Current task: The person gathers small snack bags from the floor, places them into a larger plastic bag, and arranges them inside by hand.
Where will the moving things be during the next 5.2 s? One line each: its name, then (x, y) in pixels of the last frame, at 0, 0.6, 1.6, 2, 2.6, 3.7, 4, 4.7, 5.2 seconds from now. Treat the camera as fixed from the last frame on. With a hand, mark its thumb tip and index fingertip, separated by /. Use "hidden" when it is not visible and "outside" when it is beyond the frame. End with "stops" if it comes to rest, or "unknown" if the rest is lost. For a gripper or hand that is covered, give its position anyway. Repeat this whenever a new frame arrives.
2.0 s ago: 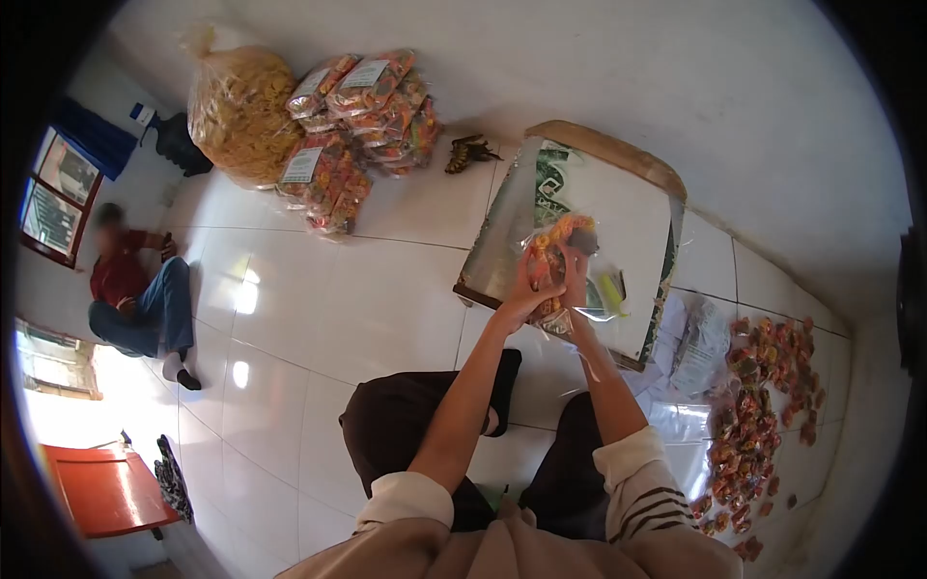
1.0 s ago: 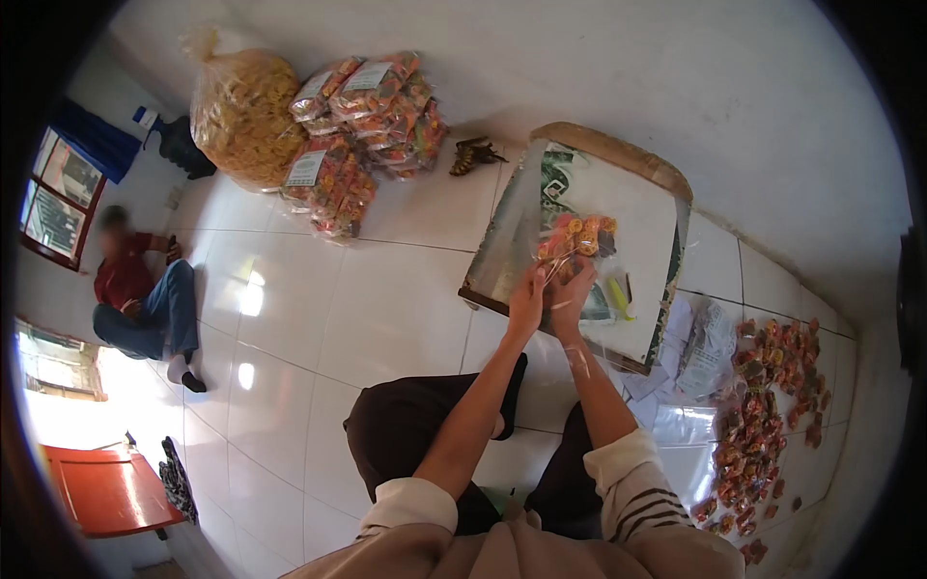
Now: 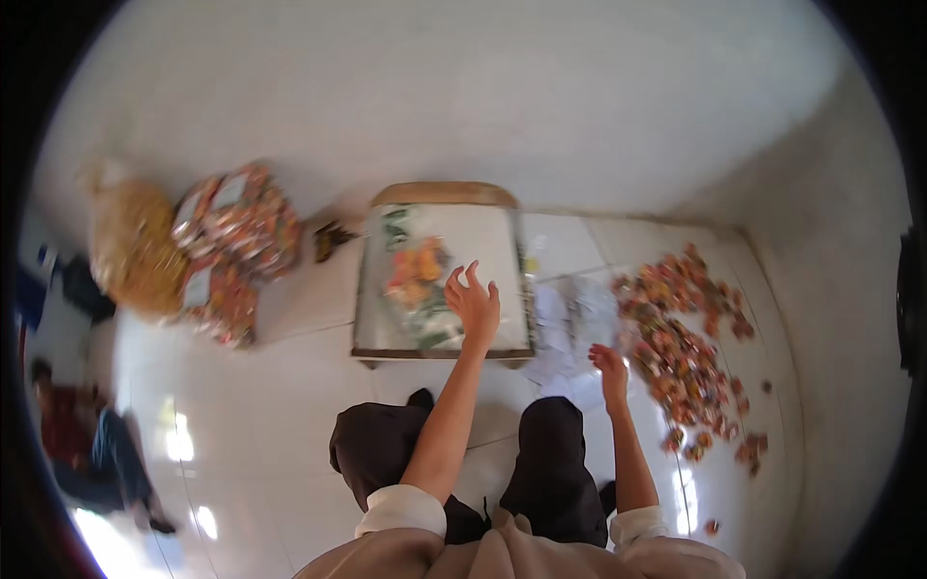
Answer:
small red and orange snack bag: hidden (680, 433) (720, 417) (710, 365) (503, 315) (522, 299) (528, 331) (481, 339) (444, 312)
small red and orange snack bag: hidden hidden (697, 397) (699, 349) (479, 356) (506, 297) hidden hidden hidden
left hand: (491, 285)/(475, 263) (653, 400)/(659, 392) (696, 403)/(698, 386) (692, 365)/(703, 327) (475, 328)/(488, 309) (472, 363)/(453, 347) (472, 351)/(463, 345) (452, 330)/(454, 328) (385, 300)/(379, 297)
right hand: (599, 354)/(593, 346) (665, 459)/(669, 455) (720, 425)/(713, 425) (720, 380)/(711, 367) (490, 332)/(496, 299) (513, 305)/(527, 283) (525, 338)/(541, 322) (473, 343)/(488, 323) (443, 316)/(444, 311)

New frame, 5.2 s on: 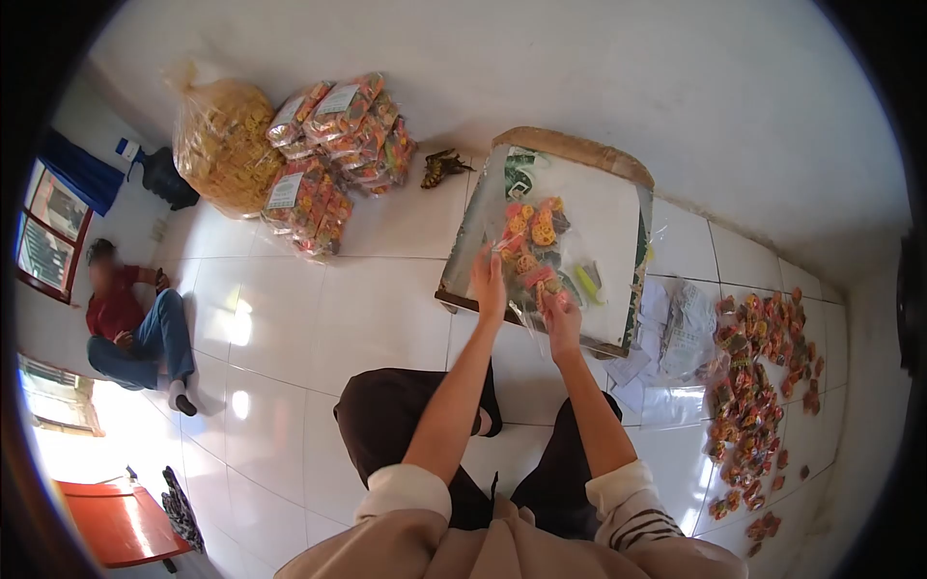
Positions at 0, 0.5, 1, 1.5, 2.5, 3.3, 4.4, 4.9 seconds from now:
small red and orange snack bag: (549, 287) (531, 259) (514, 244) (516, 250) hidden hidden hidden hidden
left hand: (488, 254)/(482, 248) (501, 237)/(499, 230) (519, 245)/(493, 225) (497, 236)/(475, 218) (531, 225)/(513, 227) (514, 230)/(476, 219) (508, 205)/(502, 189) (539, 203)/(533, 181)
right hand: (547, 290)/(549, 285) (520, 260)/(529, 246) (505, 259)/(519, 233) (508, 267)/(523, 237) (515, 248)/(536, 228) (513, 244)/(529, 220) (522, 225)/(526, 216) (538, 237)/(533, 221)

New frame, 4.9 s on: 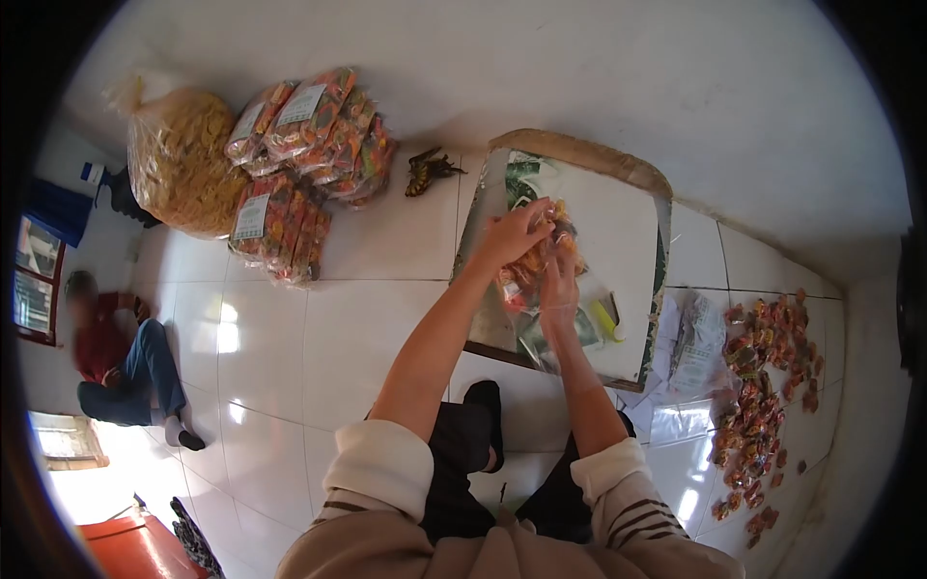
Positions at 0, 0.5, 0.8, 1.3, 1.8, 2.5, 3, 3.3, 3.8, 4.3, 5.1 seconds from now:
large clear plastic bag with snacks: (542, 266) (549, 279) (553, 281) (556, 280) (555, 277) (550, 267) (543, 268) (543, 271) (551, 263) (547, 261) (545, 249)
left hand: (552, 230)/(543, 200) (558, 238)/(558, 201) (574, 246)/(576, 215) (581, 241)/(586, 210) (530, 221)/(503, 206) (522, 326)/(509, 293) (514, 327)/(508, 295) (509, 311)/(492, 286) (565, 249)/(571, 217) (567, 251)/(587, 231) (564, 255)/(588, 230)
right hand: (551, 272)/(546, 254) (565, 301)/(578, 287) (571, 272)/(588, 258) (570, 260)/(590, 249) (555, 355)/(574, 318) (522, 288)/(533, 283) (512, 287)/(511, 271) (546, 316)/(552, 301) (572, 278)/(582, 250) (581, 249)/(593, 244) (557, 258)/(561, 249)

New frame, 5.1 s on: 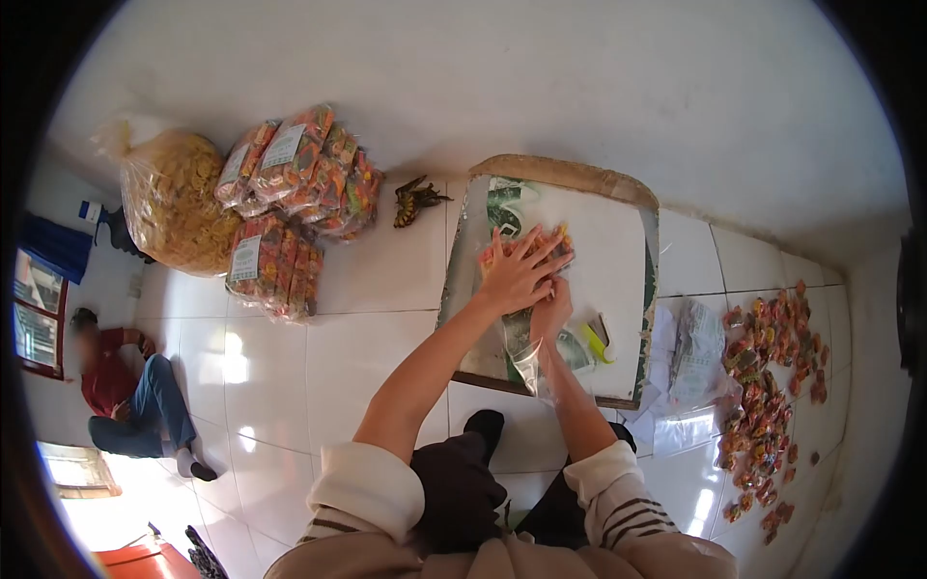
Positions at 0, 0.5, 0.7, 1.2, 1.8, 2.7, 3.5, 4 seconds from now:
small orange snack bag: hidden hidden hidden hidden hidden (739, 473) (749, 472) (795, 431)
small orange snack bag: hidden hidden hidden hidden hidden (747, 447) (746, 455) (773, 461)
left hand: (548, 281)/(570, 255) (547, 282)/(568, 261) (505, 253)/(489, 225) (502, 316)/(476, 272) (504, 296)/(468, 261) (731, 468)/(740, 460) (747, 454)/(747, 440) (773, 469)/(777, 433)
right hand: (542, 284)/(546, 274) (549, 293)/(553, 275) (544, 314)/(544, 302) (510, 295)/(506, 289) (521, 329)/(520, 307) (736, 485)/(735, 481) (754, 468)/(749, 463) (781, 441)/(801, 412)

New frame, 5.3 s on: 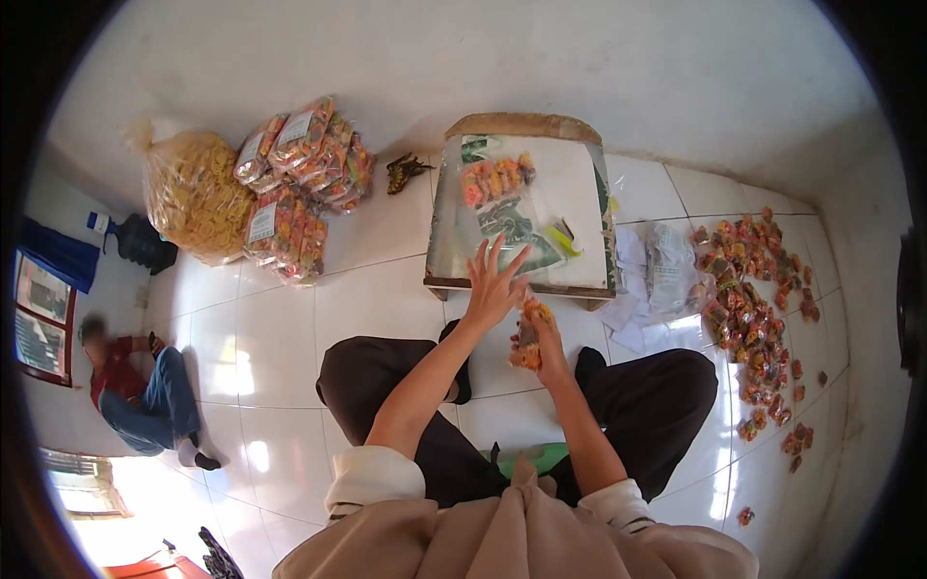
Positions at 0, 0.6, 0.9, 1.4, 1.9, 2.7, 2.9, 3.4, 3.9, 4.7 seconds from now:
large clear plastic bag with snacks: (507, 203) (505, 201) (512, 205) (506, 207) (505, 207) (495, 208) (491, 208) (489, 209) (492, 205) (490, 201)
small orange snack bag: (537, 321) (534, 220) (534, 208) (509, 227) (491, 226) (476, 211) (472, 214) hidden hidden hidden
left hand: (524, 278)/(529, 250) (513, 261)/(516, 230) (504, 180)/(506, 168) (476, 204)/(466, 190) (489, 244)/(476, 224) (478, 255)/(459, 233) (479, 258)/(460, 235) (470, 234)/(464, 218) (496, 202)/(490, 177) (494, 213)/(492, 202)
right hand: (534, 312)/(530, 308) (528, 218)/(540, 208) (524, 210)/(538, 211) (506, 219)/(524, 218) (498, 239)/(487, 216) (474, 218)/(465, 199) (471, 216)/(467, 201) (500, 244)/(500, 211) (510, 232)/(506, 208) (507, 220)/(508, 207)

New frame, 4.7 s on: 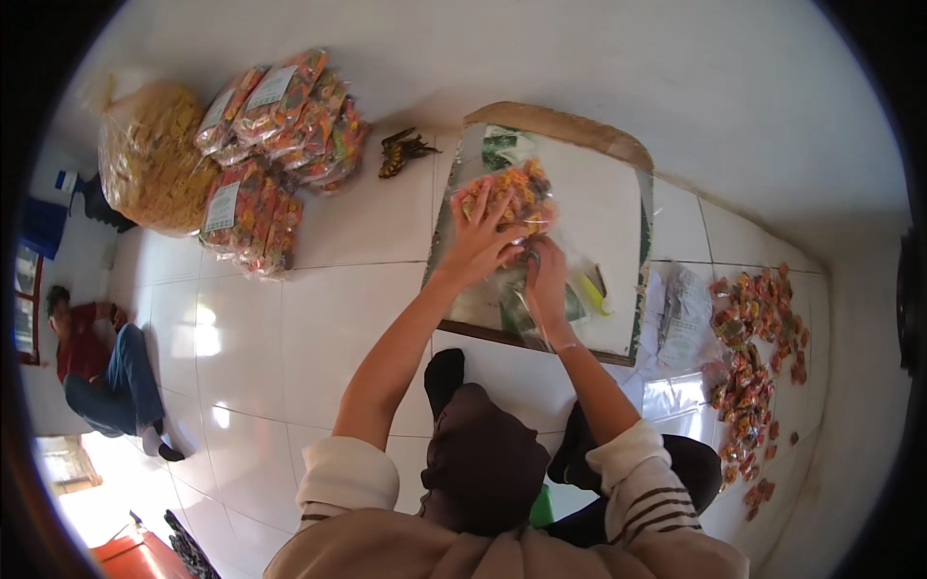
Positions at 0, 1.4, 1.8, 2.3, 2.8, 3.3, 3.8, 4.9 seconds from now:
heap of small snack bags: (742, 397) (742, 397) (741, 386) (711, 438) (708, 453) stops
small orange and brown snack bag: (699, 555) (699, 555) (699, 555) (699, 555) (700, 557) (719, 519) (753, 470) hidden
left hand: (520, 250)/(520, 235) (752, 322)/(752, 298) (760, 369)/(759, 343) (735, 457)/(748, 444) (704, 552)/(716, 552) (711, 512)/(720, 518) (757, 426)/(766, 411) (728, 416)/(732, 402)
right hand: (533, 259)/(538, 243) (746, 467)/(739, 479) (762, 407)/(760, 416) (730, 471)/(734, 474) (698, 557)/(700, 563) (714, 514)/(725, 520) (753, 458)/(756, 460) (733, 463)/(735, 458)

